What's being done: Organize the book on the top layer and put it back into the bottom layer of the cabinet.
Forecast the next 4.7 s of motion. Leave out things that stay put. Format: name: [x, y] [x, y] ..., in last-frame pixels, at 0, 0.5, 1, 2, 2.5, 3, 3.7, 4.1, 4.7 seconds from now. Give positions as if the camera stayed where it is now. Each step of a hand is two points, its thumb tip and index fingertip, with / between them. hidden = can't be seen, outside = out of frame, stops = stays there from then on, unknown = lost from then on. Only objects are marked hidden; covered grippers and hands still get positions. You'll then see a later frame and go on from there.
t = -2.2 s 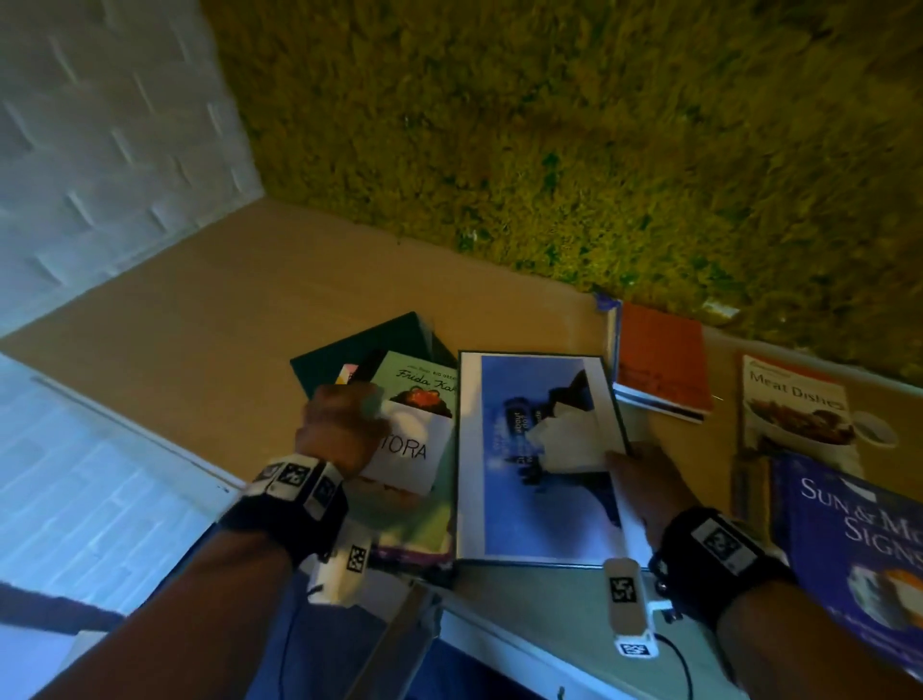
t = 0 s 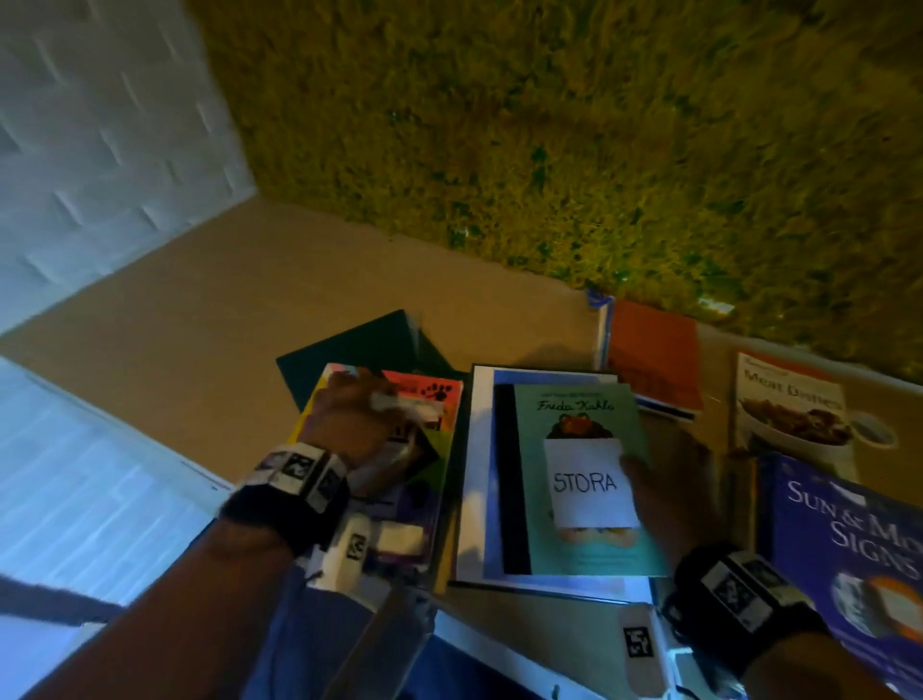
rainbow LGBTQ+ History book: [392, 455] [376, 462] [387, 463] [392, 423] [386, 404] [463, 391] [547, 437] [603, 497] [616, 433]
left hand: [409, 409]/[397, 403] [324, 449]/[299, 450] [338, 452]/[325, 429] [348, 393]/[346, 400] unknown
right hand: [617, 458]/[642, 429] [423, 482]/[434, 486] [432, 478]/[442, 469] [439, 419]/[437, 405] [461, 414]/[453, 400] [528, 392]/[514, 395] [654, 427]/[630, 448] outside outside

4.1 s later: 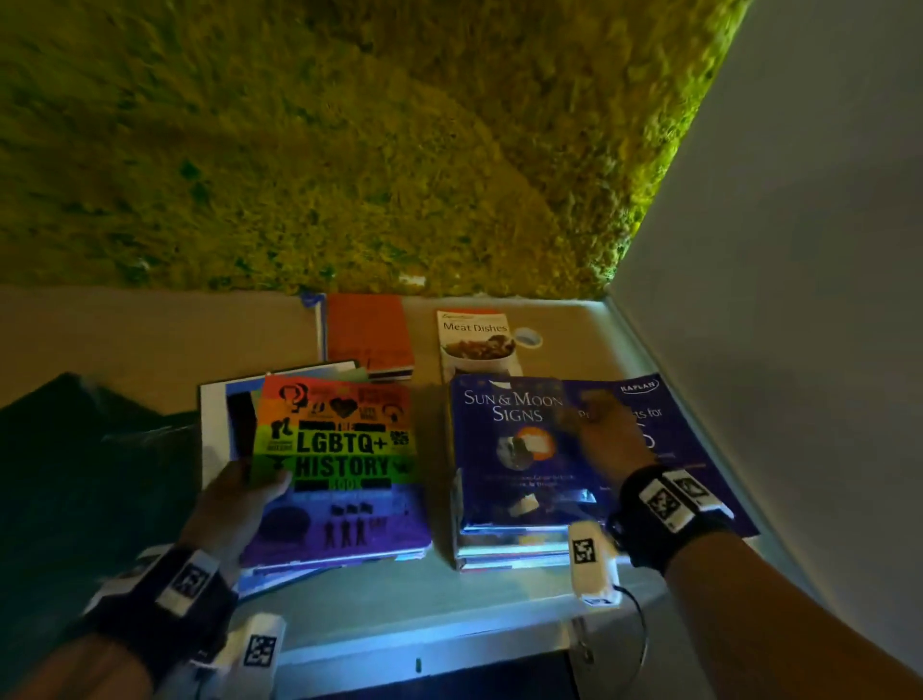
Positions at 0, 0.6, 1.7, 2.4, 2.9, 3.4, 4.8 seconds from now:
rainbow LGBTQ+ History book: [339, 469] [382, 407] [735, 455] [690, 432] [697, 458] stops
purple 6 Practice Tests for IELTS book: [666, 440] [666, 440] [666, 440] [666, 440] [675, 454] [713, 449] [615, 363]
purple IELTS Prep Plus book: hidden hidden hidden hidden hidden [728, 548] [679, 500]
left hand: [295, 470]/[284, 463] [264, 414]/[270, 417] [680, 450]/[612, 432] [531, 457]/[481, 415] [703, 505]/[652, 455] [725, 470]/[693, 432] [536, 375]/[535, 359]
right hand: [552, 414]/[566, 405] [577, 421]/[576, 435] [703, 463]/[691, 460] [573, 451]/[562, 431] [667, 471]/[682, 476] [731, 453]/[720, 442] [669, 528]/[707, 518]

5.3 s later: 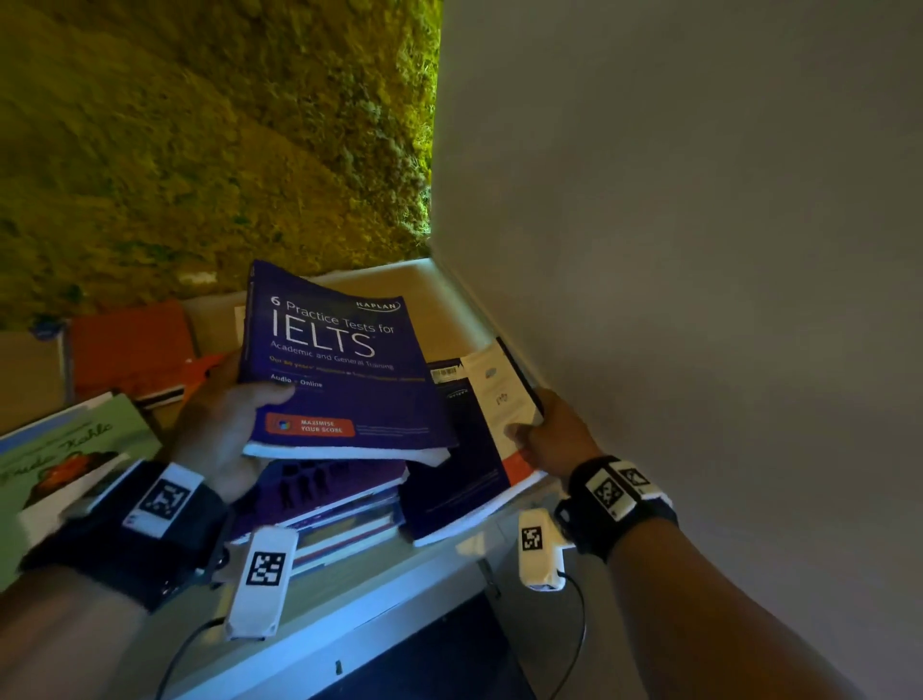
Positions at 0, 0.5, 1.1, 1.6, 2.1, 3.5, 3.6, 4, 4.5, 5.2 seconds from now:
rainbow LGBTQ+ History book: [320, 488] [320, 488] [320, 488] [320, 488] [320, 488] [320, 488] [320, 488] [320, 488] [210, 440] [458, 366]
purple 6 Practice Tests for IELTS book: [317, 372] [313, 426] [313, 426] [313, 426] [313, 426] [487, 370] [482, 382] [461, 445] stops
purple IELTS Prep Plus book: [473, 440] [473, 363] [490, 309] [522, 319] [490, 397] [498, 476] stops
right hand: [513, 427]/[515, 402] [511, 353]/[503, 307] [539, 246]/[526, 242] [553, 312]/[549, 316] [512, 356]/[505, 366] [524, 360]/[521, 372] [521, 378]/[521, 392] [416, 336]/[422, 327] [334, 407]/[362, 437] [513, 356]/[512, 371]

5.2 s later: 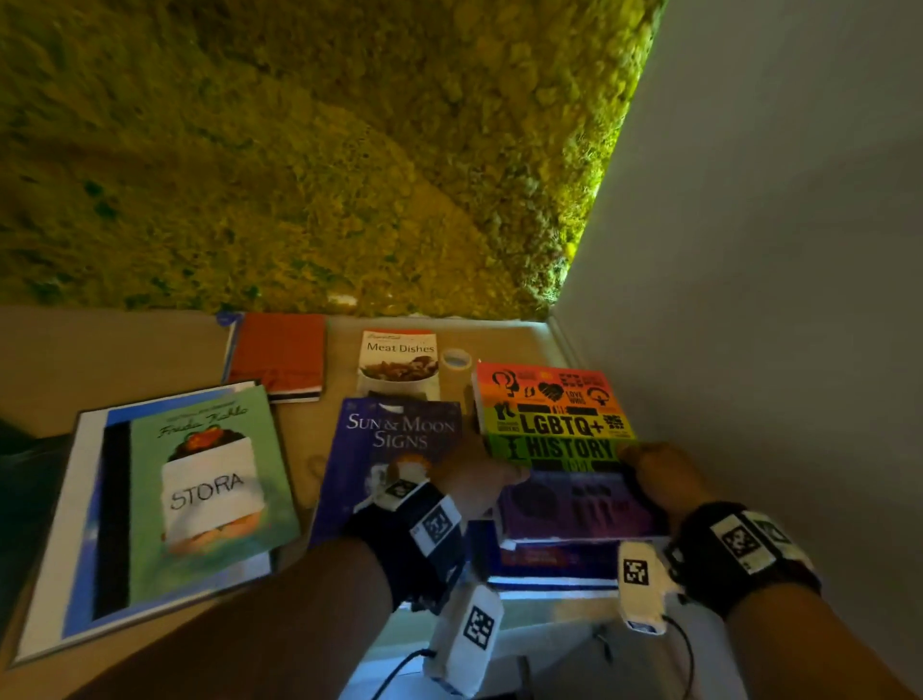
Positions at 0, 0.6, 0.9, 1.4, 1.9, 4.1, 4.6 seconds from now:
folder with blue photo cover: [79, 520] [79, 520] [79, 520] [79, 520] [79, 520] [79, 520] [59, 546]
rainbow LGBTQ+ History book: [562, 450] [577, 490] stops
book stack topped by Sun & Moon Signs: [389, 462] [389, 462] [394, 487] [419, 441] [613, 342] [560, 429] [560, 429]
left hand: [537, 471]/[528, 446] [421, 400]/[412, 393] [366, 485]/[371, 482] [381, 437]/[386, 419] [569, 338]/[561, 314] [330, 471]/[342, 463] [96, 481]/[77, 465]
right hand: [619, 450]/[614, 466] [505, 451]/[501, 441] [422, 473]/[427, 472] [451, 459]/[447, 439] [654, 365]/[629, 350] [418, 374]/[414, 360] [244, 477]/[281, 466]

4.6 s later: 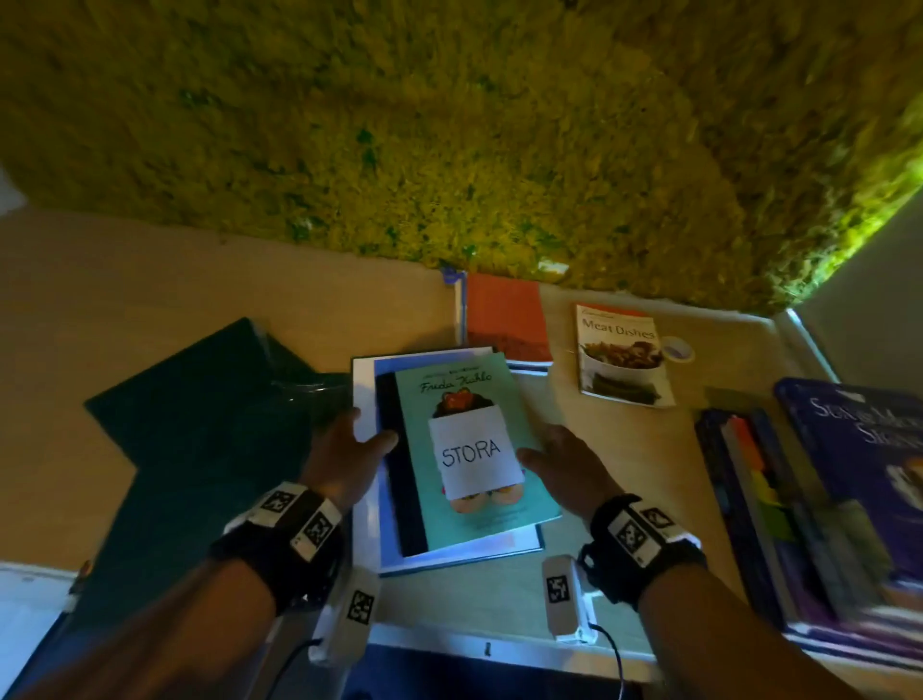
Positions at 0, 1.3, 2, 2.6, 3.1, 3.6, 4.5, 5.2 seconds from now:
folder with blue photo cover: [378, 483] [390, 416] [390, 416] [390, 416] [390, 416] [390, 416] [511, 493] [509, 396]
green Frida Kahlo book with STORA label: [464, 453] [486, 442] [486, 442] [518, 493] [656, 460] [723, 394] stops
dark green folders: [209, 455] [259, 464] [261, 431] [309, 441] [355, 422] [490, 400] [432, 407] [387, 314]
left hand: [394, 429]/[367, 407] [190, 502]/[123, 462] [157, 438]/[124, 429] [228, 414]/[239, 391] [316, 370]/[324, 342] [536, 376]/[532, 320] [473, 465]/[448, 484] [449, 428]/[437, 388]
right hand: [512, 449]/[529, 440] [317, 478]/[344, 465] [308, 412]/[353, 388] [517, 475]/[573, 426] [703, 408]/[698, 411] [530, 387]/[520, 367] [572, 459]/[569, 451] [585, 398]/[594, 366]

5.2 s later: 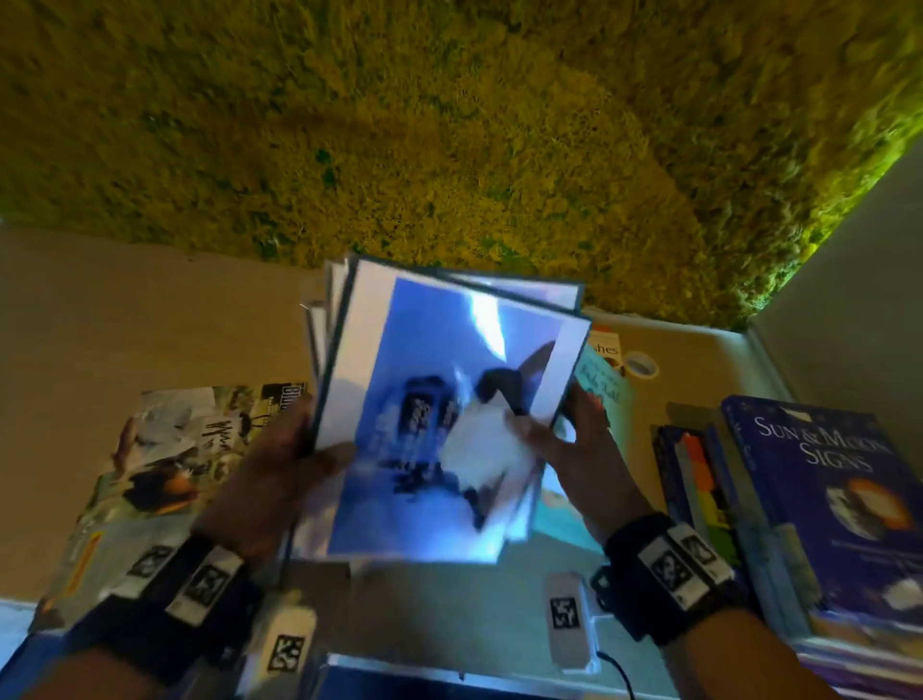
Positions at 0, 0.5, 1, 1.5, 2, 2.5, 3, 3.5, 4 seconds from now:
folder with blue photo cover: [440, 416] [380, 406] [391, 446] [379, 491] [361, 462] stops
green Frida Kahlo book with STORA label: [598, 404] [598, 404] [598, 404] [591, 475] [573, 613] stops
small book stack topped by Meat Dishes: [606, 349] [606, 349] [606, 349] [606, 349] [591, 364] [580, 369] [594, 483] [575, 497] [564, 516]
left hand: [360, 450]/[359, 408] [307, 454]/[319, 414] [329, 424]/[314, 408] [415, 443]/[395, 427] [577, 386]/[565, 384] [558, 383]/[556, 375] [572, 508]/[578, 480] [551, 530]/[550, 516] [538, 525]/[524, 493]
right hand: [513, 418]/[529, 384] [449, 449]/[486, 388] [461, 479]/[467, 453] [567, 540]/[561, 509] [614, 400]/[621, 391] [591, 386]/[599, 402] [614, 489]/[607, 488] [604, 510]/[602, 503] [563, 509]/[578, 482]

